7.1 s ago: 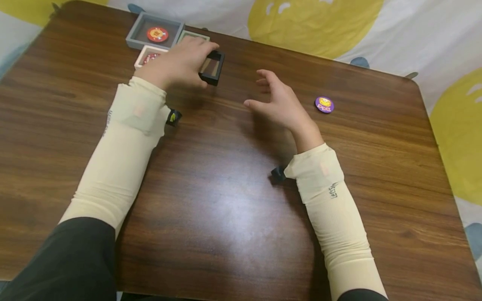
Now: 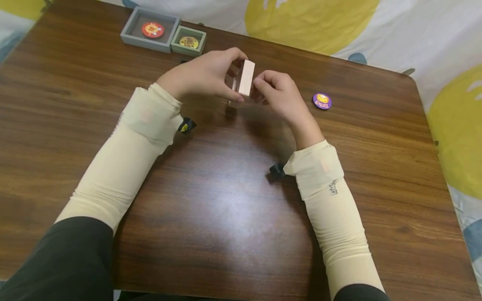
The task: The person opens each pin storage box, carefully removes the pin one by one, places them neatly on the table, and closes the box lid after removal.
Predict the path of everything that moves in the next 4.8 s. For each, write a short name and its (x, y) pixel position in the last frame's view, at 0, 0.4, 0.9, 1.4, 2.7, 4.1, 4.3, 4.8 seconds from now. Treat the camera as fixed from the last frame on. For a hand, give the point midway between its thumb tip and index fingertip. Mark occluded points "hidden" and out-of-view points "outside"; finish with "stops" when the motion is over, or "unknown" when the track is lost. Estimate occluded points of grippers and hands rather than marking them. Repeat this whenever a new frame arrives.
pale pink pin box: (242, 81) (253, 83) (255, 87) (258, 87) (260, 89) (247, 81) stops
left hand: (241, 86) (251, 87) (254, 92) (254, 97) (257, 100) (247, 85) stops
right hand: (248, 91) (257, 84) (260, 92) (261, 90) (262, 90) (257, 86) stops

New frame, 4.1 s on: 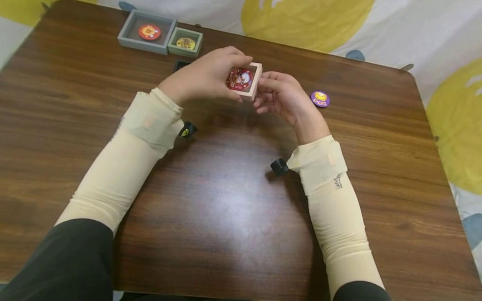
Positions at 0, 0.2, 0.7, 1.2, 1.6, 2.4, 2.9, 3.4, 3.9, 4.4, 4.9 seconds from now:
pale pink pin box: (243, 81) (243, 81) (242, 82) (245, 83) (244, 80) (243, 72) (244, 73) (244, 73) (242, 71) (241, 72) (242, 75)
dark red and white pin: (240, 79) (239, 79) (239, 81) (241, 82) (241, 81) (247, 80) (247, 80) (247, 81) (248, 76) (256, 67) (263, 58)
left hand: (243, 85) (242, 86) (242, 88) (245, 86) (243, 82) (242, 70) (244, 75) (245, 77) (243, 74) (241, 73) (240, 78)
right hand: (253, 85) (251, 86) (250, 86) (253, 91) (254, 86) (245, 86) (244, 87) (243, 88) (246, 84) (254, 77) (260, 72)

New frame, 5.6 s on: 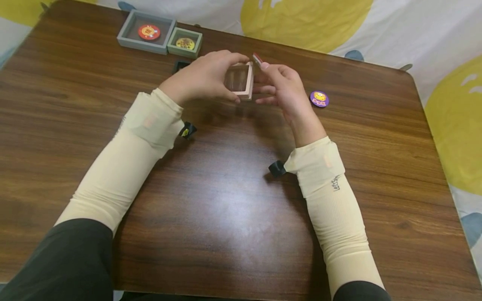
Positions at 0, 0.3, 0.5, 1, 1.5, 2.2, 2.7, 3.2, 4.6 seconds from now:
dark red and white pin: (258, 60) (257, 62) (261, 64) (270, 73) (286, 81) (292, 92) (293, 94) (294, 94) (299, 95)
right hand: (257, 73) (256, 75) (258, 75) (266, 81) (280, 87) (289, 100) (286, 104) (287, 104) (246, 96)

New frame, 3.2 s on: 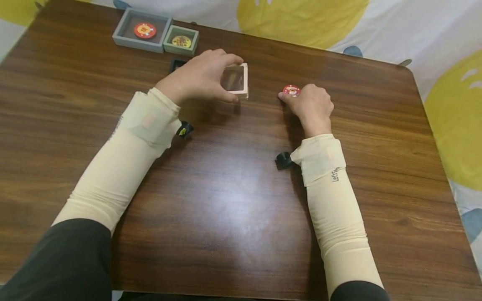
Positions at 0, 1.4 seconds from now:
right hand: (285, 101) (243, 94)

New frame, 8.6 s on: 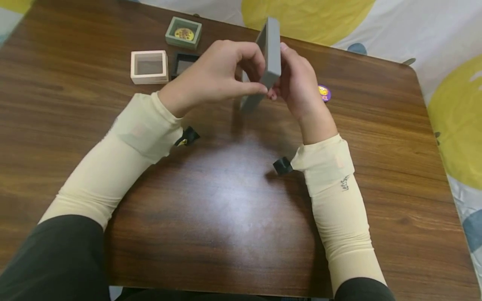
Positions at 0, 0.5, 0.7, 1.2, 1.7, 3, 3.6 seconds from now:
large grey pin box: (263, 65) (261, 72) (256, 74) (258, 80) (257, 82) (266, 83) (268, 73)
right hand: (267, 64) (265, 74) (262, 79) (262, 81) (261, 84) (261, 82) (266, 65)

